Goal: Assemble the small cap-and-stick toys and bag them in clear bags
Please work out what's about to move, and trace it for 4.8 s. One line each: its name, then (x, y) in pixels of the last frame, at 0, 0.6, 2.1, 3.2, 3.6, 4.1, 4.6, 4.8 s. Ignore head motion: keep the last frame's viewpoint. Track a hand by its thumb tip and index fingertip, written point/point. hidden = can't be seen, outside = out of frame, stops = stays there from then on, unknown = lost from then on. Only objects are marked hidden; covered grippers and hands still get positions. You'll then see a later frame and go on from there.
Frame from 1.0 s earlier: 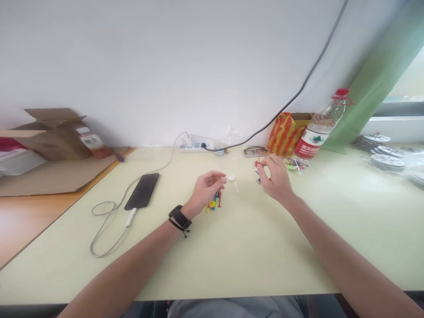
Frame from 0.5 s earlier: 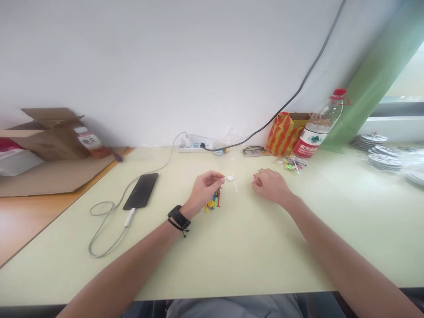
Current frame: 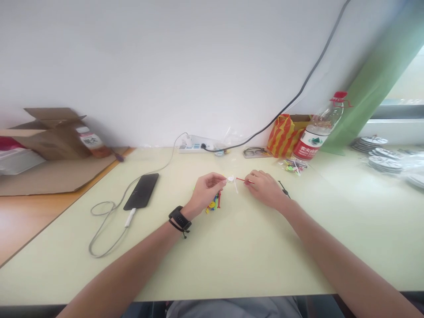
red cap-and-stick toy: (246, 180) (250, 181) hidden hidden (259, 181) stops
white round cap: (231, 178) (231, 178) (231, 178) (231, 178) (231, 178) (228, 192) (234, 209) (232, 203)
white plastic stick: (236, 186) (236, 186) (239, 194) (238, 184) (238, 189) (235, 190) (246, 197) (236, 199)
left hand: (229, 182)/(226, 182) (230, 182)/(227, 182) (232, 200)/(234, 185) (227, 195)/(223, 186) (226, 195)/(224, 181) (229, 196)/(230, 195) (239, 214)/(237, 210) (237, 213)/(236, 204)
right hand: (250, 184)/(248, 186) (248, 186)/(246, 184) (241, 191)/(239, 194) (243, 188)/(234, 186) (243, 194)/(238, 195) (248, 195)/(243, 197) (248, 198)/(251, 202) (243, 200)/(239, 202)

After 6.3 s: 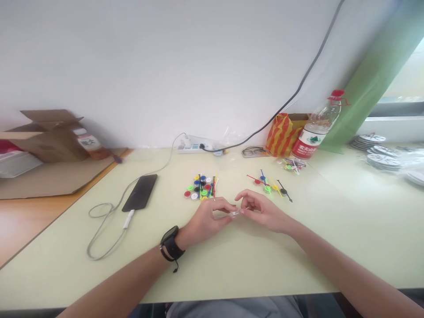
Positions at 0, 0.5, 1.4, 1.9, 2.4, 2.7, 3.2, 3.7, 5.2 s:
white round cap: (234, 213) (234, 212) (232, 203) (235, 211) (242, 210) (253, 190) (256, 189) (258, 187) (258, 187)
white plastic stick: (235, 211) (236, 209) (236, 208) (236, 211) (245, 213) (253, 190) (255, 188) (259, 185) (259, 185)
left hand: (237, 218)/(239, 215) (237, 217)/(239, 214) (234, 209)/(228, 204) (235, 213)/(231, 209) (239, 215)/(238, 216) (238, 215)/(237, 217) (233, 202)/(235, 203) (245, 174)/(242, 168) (227, 172)/(232, 160)
right hand: (240, 211)/(237, 204) (240, 209)/(237, 203) (242, 202)/(251, 215) (236, 213)/(241, 218) (241, 206)/(245, 211) (252, 195)/(251, 190) (243, 203)/(240, 201) (243, 160)/(231, 161) (251, 159)/(242, 151)

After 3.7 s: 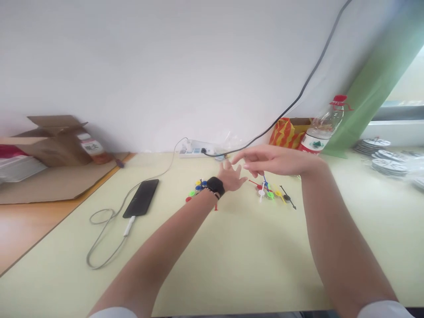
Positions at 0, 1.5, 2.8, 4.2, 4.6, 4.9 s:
clear plastic bag: (233, 168) (241, 171) (243, 177) (231, 163) (240, 166) (239, 166)
left hand: (247, 180)/(244, 173) (229, 178)/(234, 166) (232, 167)/(233, 155) (234, 145)/(234, 147) (238, 167)/(235, 169) (234, 168)/(231, 170)
right hand: (245, 168)/(233, 169) (253, 166)/(244, 158) (247, 167)/(235, 158) (232, 175)/(238, 181) (246, 152)/(249, 155) (244, 154)/(245, 157)

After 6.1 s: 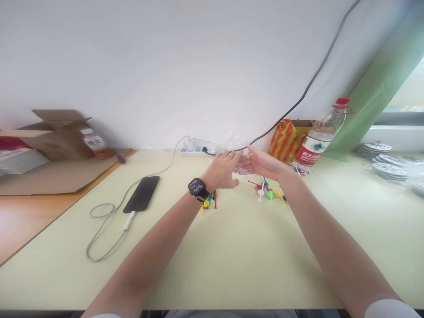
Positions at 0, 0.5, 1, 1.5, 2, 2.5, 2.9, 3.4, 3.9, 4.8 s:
red cap-and-stick toy: (259, 186) (259, 186) (258, 153) (250, 154) (241, 160) (232, 167) (223, 173) (226, 178) (238, 186) (247, 178)
blue cap-and-stick toy: (266, 184) (266, 184) (266, 184) (266, 184) (264, 181) (259, 152) (243, 152) (230, 175) (240, 182) (245, 175)
clear plastic bag: (241, 164) (227, 171) (227, 171) (231, 170) (229, 172) (229, 170) (230, 166) (233, 169) (242, 173) (245, 175)
left hand: (238, 181)/(244, 154) (228, 177)/(230, 158) (229, 172)/(234, 159) (234, 171)/(242, 162) (236, 176)/(240, 164) (234, 171)/(239, 160) (234, 167)/(241, 162) (239, 167)/(248, 161) (232, 145)/(253, 160) (253, 184)/(252, 176)
right hand: (246, 146)/(237, 163) (256, 188)/(252, 185) (262, 139)/(261, 142) (255, 145)/(252, 148) (262, 176)/(260, 174) (265, 144)/(267, 143) (249, 145)/(252, 145) (244, 145)/(245, 158) (257, 149)/(253, 155) (263, 189)/(265, 185)

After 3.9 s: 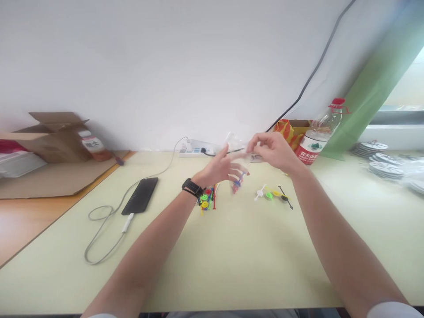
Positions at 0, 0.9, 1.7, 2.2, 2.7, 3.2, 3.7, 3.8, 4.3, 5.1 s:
red cap-and-stick toy: (236, 186) (245, 178) (244, 185) (246, 185) (246, 184) (243, 184) (241, 178) (244, 177) (242, 179) (233, 174)
white round cap: (260, 193) (261, 195) (273, 154) (254, 160) (246, 169) (238, 181) (238, 176) (241, 175) (237, 176) (228, 170)
white plastic stick: (260, 192) (261, 194) (271, 156) (252, 162) (244, 171) (239, 180) hidden hidden hidden hidden
blue cap-and-stick toy: (238, 183) (243, 176) (243, 184) (244, 186) (244, 184) (242, 184) (241, 177) (244, 175) (241, 178) (230, 172)
green cap-and-stick toy: (269, 195) (269, 195) (279, 151) (259, 156) (250, 167) (246, 178) (244, 174) (247, 171) (243, 172) (236, 167)
clear plastic bag: (240, 173) (244, 176) (244, 181) (245, 181) (245, 180) (243, 177) (242, 170) (245, 169) (242, 171) (236, 167)
left hand: (230, 146)/(251, 160) (251, 185)/(250, 177) (244, 196)/(246, 186) (246, 196)/(247, 186) (245, 196)/(245, 186) (243, 190)/(243, 180) (240, 181)/(238, 165) (239, 181)/(237, 164) (239, 185)/(237, 167) (240, 182)/(237, 162)
right hand: (255, 150)/(251, 155) (262, 189)/(263, 185) (283, 145)/(284, 144) (261, 153)/(263, 152) (250, 160)/(247, 163) unknown

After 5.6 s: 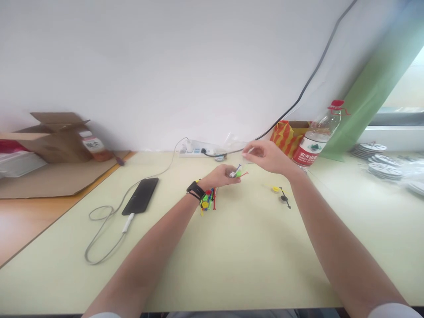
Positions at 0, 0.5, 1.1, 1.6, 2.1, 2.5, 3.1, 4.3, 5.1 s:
red cap-and-stick toy: (240, 176) (241, 187) (243, 193) (242, 188) (241, 184) (239, 182) (242, 180) (243, 185) (244, 185)
white round cap: (233, 174) (235, 188) (238, 188) (236, 182) (233, 177) hidden hidden hidden hidden
green cap-and-stick toy: (238, 174) (239, 185) (246, 188) (243, 184) (240, 179) (240, 177) (241, 177) (240, 180) hidden
yellow cap-and-stick toy: (276, 189) (274, 187) (272, 185) (275, 141) (246, 147) (247, 155) (245, 149) (250, 158) (238, 172)
black cap-and-stick toy: (284, 198) (284, 198) (281, 194) (269, 154) (247, 159) (251, 165) (242, 162) (241, 177) (243, 176)
clear plastic bag: (239, 168) (239, 184) (242, 186) (239, 182) (237, 178) (238, 175) (240, 175) (241, 177) (242, 178)
left hand: (243, 183)/(237, 179) (244, 186)/(238, 185) (246, 195)/(248, 182) unknown
right hand: (245, 155)/(245, 157) (276, 193)/(278, 187) (276, 191)/(273, 184) (272, 148)/(275, 142) (248, 153)/(248, 148) (251, 160)/(249, 154) (246, 153)/(249, 150) (254, 155)/(250, 156) (252, 160)/(246, 159)

